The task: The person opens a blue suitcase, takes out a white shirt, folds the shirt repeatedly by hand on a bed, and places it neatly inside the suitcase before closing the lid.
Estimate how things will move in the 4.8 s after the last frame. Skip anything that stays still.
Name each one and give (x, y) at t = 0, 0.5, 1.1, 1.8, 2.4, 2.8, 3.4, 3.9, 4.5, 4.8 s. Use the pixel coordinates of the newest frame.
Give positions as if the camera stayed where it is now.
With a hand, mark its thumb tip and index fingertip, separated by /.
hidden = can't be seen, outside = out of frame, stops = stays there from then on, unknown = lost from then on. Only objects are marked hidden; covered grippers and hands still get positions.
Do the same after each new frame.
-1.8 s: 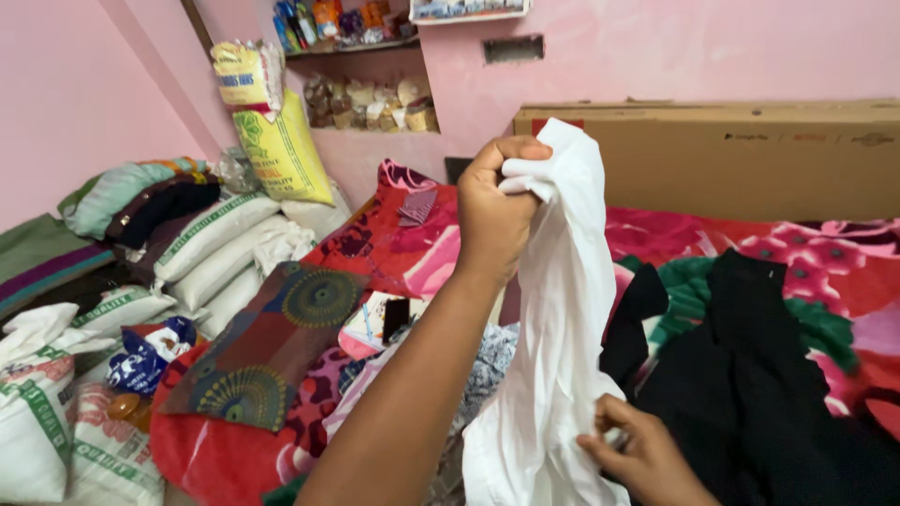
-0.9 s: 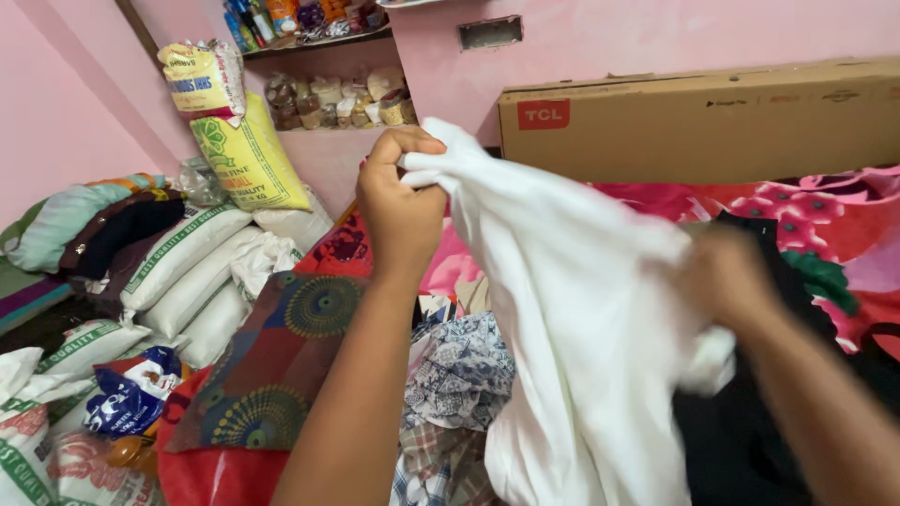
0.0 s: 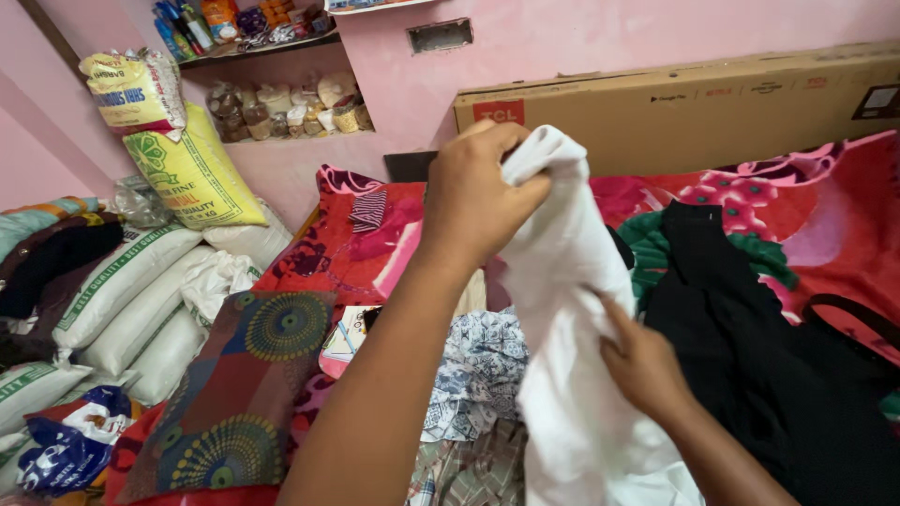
white shirt: (584, 330) (624, 300) (649, 260) (623, 252) (610, 270) (598, 307) (582, 346) (573, 374) (560, 295) (578, 307)
left hand: (545, 171)/(533, 147) (656, 112)/(630, 94) (536, 108)/(510, 92) outside (542, 64)/(528, 28) (541, 102)/(532, 76) (619, 229)/(632, 149) (593, 269)/(587, 232) (522, 125)/(497, 127) (575, 119)/(544, 117)
right hand: (599, 348)/(595, 294) (583, 365)/(587, 347) (679, 248)/(686, 248) (729, 236)/(727, 243) (678, 249)/(665, 224) (657, 284)/(622, 272) (616, 279)/(624, 283) (628, 319)/(622, 317) (736, 329)/(743, 326) (583, 387)/(597, 355)

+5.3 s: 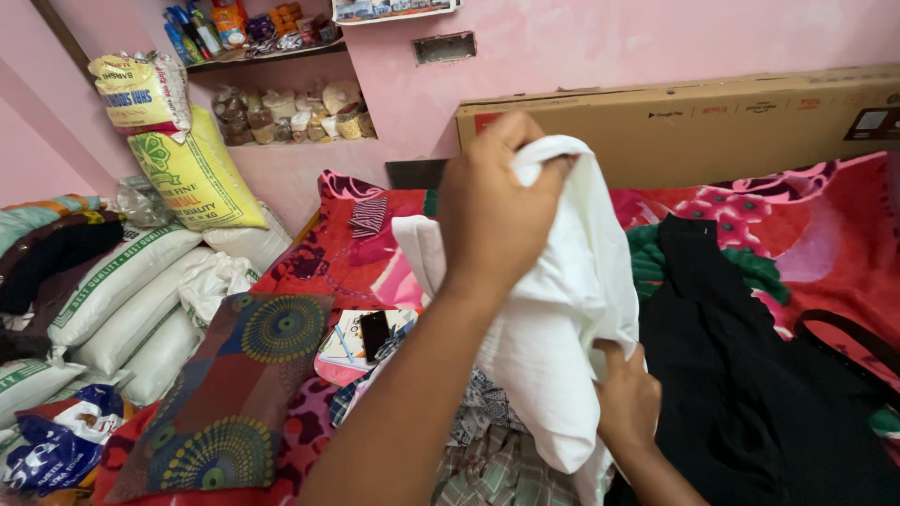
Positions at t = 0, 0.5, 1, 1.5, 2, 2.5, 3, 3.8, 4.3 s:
white shirt: (562, 309) (507, 314) (519, 313) (516, 331) (418, 382) (448, 402) (455, 390) stops
left hand: (572, 151)/(540, 155) (430, 185)/(410, 187) (444, 179)/(430, 182) (426, 219)/(419, 226) (264, 325)/(250, 341) (396, 354)/(399, 332) (437, 386)/(443, 374) (450, 405)/(444, 396) (440, 407)/(442, 401)
right hand: (580, 367)/(602, 343) (733, 337)/(754, 344) (728, 358)/(750, 350) (776, 320)/(780, 316) (577, 334)/(562, 308) (553, 384)/(551, 347) (578, 410)/(563, 391) (563, 395)/(559, 400) (577, 475)/(569, 452)

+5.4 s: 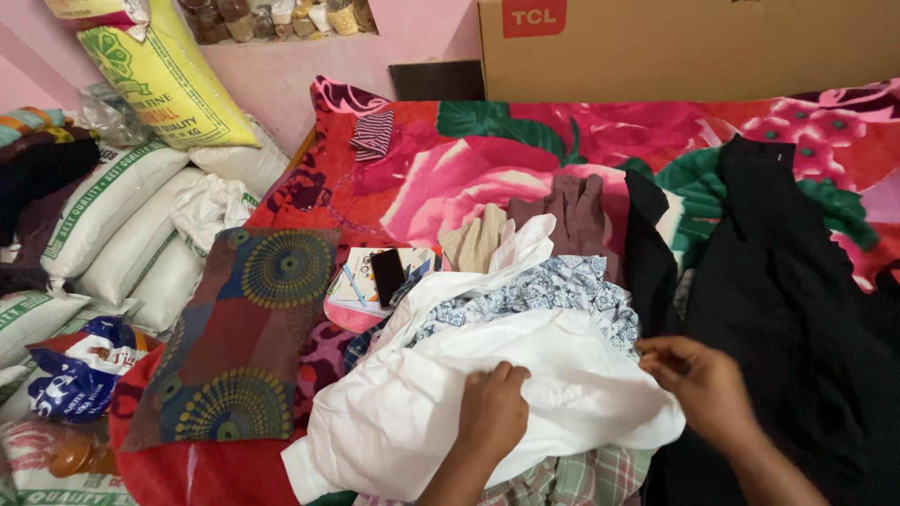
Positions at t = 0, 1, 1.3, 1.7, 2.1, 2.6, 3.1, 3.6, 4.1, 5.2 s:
white shirt: (464, 379) (471, 381) (475, 380) (478, 374) (482, 371) (478, 362) (492, 357) (492, 405) (471, 412) (461, 434)
left hand: (518, 396)/(527, 376) (615, 415)/(602, 383) (602, 439)/(597, 436) (589, 411)/(580, 400) (575, 402)/(575, 392) (597, 394)/(592, 381) (625, 335)/(625, 327) (645, 367)/(632, 341) (638, 385)/(629, 367) (441, 384)/(440, 373)
right hand: (644, 361)/(639, 345) (625, 395)/(622, 380) (588, 339)/(591, 310) (582, 336)/(574, 316) (620, 383)/(609, 372) (579, 324)/(577, 312) (614, 279)/(609, 266) (651, 367)/(644, 340) (670, 374)/(665, 355) (720, 420)/(730, 402)

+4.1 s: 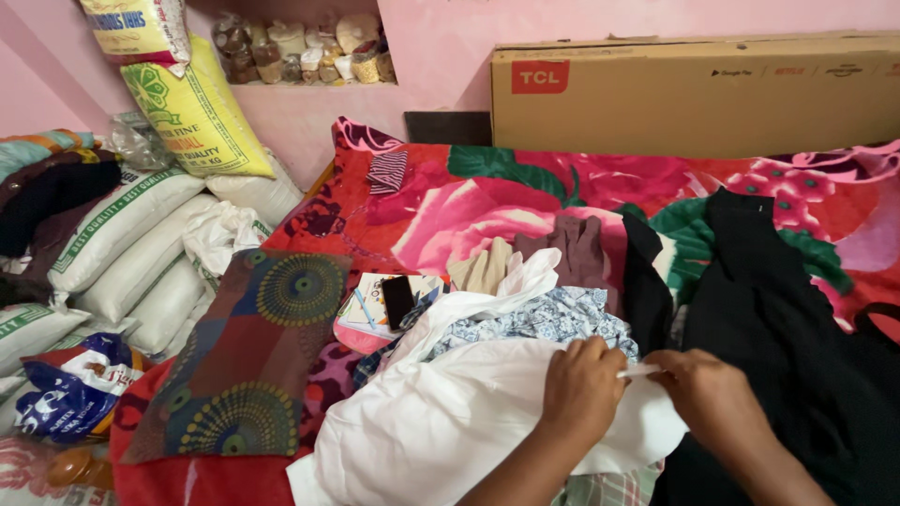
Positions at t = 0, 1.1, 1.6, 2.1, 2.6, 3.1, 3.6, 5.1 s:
white shirt: (478, 408) (465, 434) (466, 433) (471, 430) (471, 428) (476, 435) (503, 399) (612, 459)
left hand: (627, 385)/(620, 368) (446, 391)/(446, 381) (433, 408)/(420, 401) (439, 449)/(437, 432) (437, 407)/(439, 401) (434, 396)/(433, 398) (414, 353)/(413, 342) (510, 402)/(517, 372)
right hand: (655, 378)/(650, 361) (697, 416)/(706, 400) (708, 404)/(718, 397) (708, 406)/(718, 396) (709, 412)/(719, 404) (702, 418)/(709, 401) (751, 378)/(749, 359) outside

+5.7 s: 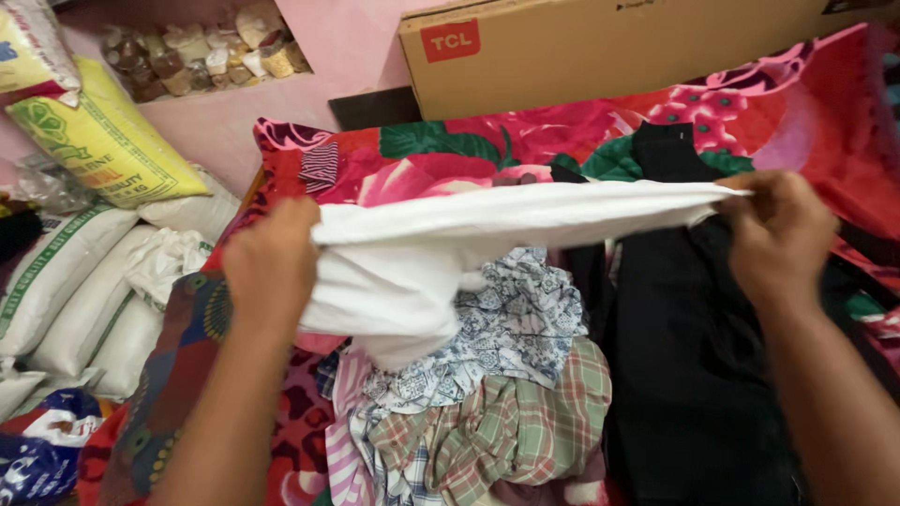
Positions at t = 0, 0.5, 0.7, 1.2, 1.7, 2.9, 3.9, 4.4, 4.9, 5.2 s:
white shirt: (457, 246) (562, 383) (564, 378) (575, 370) (547, 363) (546, 364) (556, 351) (556, 360) stops
left hand: (305, 228)/(310, 223) (506, 455)/(507, 452) (499, 448)/(500, 446) (531, 403)/(533, 387) (528, 389)/(496, 341) (495, 344)/(495, 320) (566, 403)/(523, 341) (561, 411)/(516, 343) (566, 403)/(518, 341) (552, 378)/(544, 353)
right hand: (729, 201)/(730, 196) (791, 429)/(789, 419) (805, 403)/(798, 399) (751, 416)/(749, 394) (690, 364)/(712, 332) (719, 324)/(749, 320) (560, 405)/(548, 370) (574, 354)/(578, 317) (662, 325)/(675, 298) (663, 333)/(678, 307)

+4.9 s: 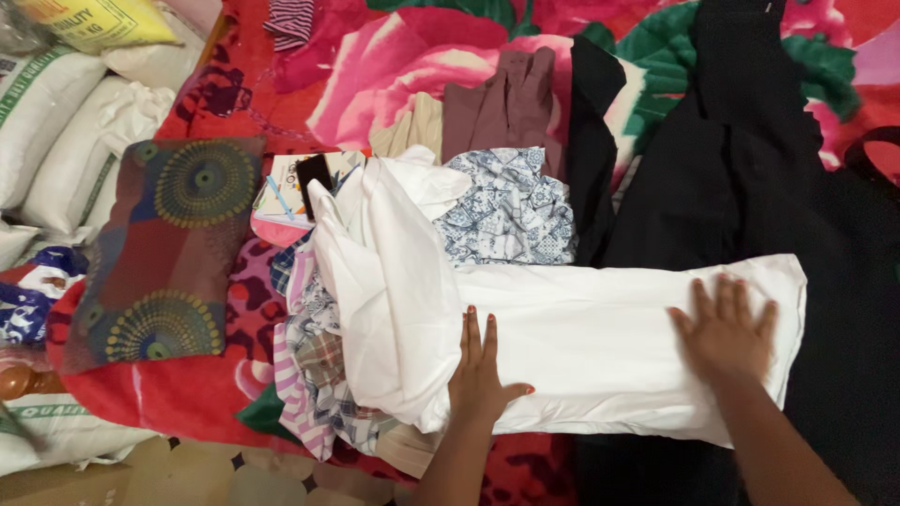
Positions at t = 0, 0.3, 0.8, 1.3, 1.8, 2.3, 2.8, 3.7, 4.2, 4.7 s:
white shirt: (541, 337) (536, 342) (496, 356) (425, 347) (415, 348) (367, 369) (351, 378) (439, 415) (448, 399) (433, 381)
left hand: (532, 393)/(488, 313) (516, 372)/(511, 341) (347, 323)/(318, 292) (292, 270)/(276, 262) (243, 326)/(224, 316) (219, 324)/(216, 291) (268, 409)/(250, 358) (365, 448)/(351, 455) (278, 378)/(266, 371) (275, 311)/(293, 312)
right hand: (671, 309)/(697, 276) (670, 315)/(699, 285) (445, 292)/(455, 290) (337, 346)/(336, 301) (377, 259)/(398, 246) (248, 373)/(219, 364) (280, 340)/(292, 332) (398, 482)/(429, 401) outside/(388, 469) (473, 406)/(457, 388)

